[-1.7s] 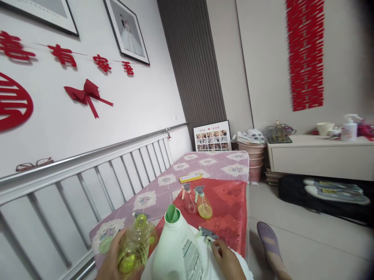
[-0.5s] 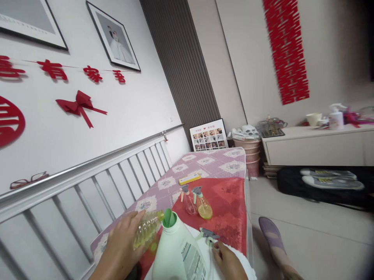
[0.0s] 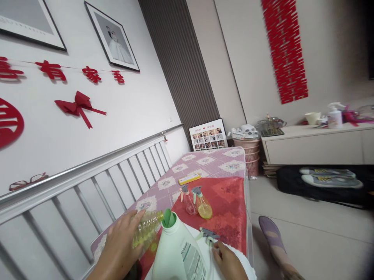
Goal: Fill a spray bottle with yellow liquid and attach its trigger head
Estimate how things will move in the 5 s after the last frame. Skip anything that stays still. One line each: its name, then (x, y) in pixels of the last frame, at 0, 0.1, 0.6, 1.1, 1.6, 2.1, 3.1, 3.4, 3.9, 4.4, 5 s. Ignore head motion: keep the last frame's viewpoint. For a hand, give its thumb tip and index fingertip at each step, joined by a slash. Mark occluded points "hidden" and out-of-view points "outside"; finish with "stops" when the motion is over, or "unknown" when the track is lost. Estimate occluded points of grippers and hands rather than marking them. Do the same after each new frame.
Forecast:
ribbed yellow spray bottle: (146, 229) (146, 229) (146, 226) (146, 225) (145, 224) (145, 223) (145, 222) stops
left hand: (135, 240)/(143, 211) (134, 241)/(143, 211) (131, 241)/(143, 211) (130, 240)/(144, 210) (130, 237)/(144, 209) (129, 235)/(143, 208) (127, 234)/(143, 207) stops

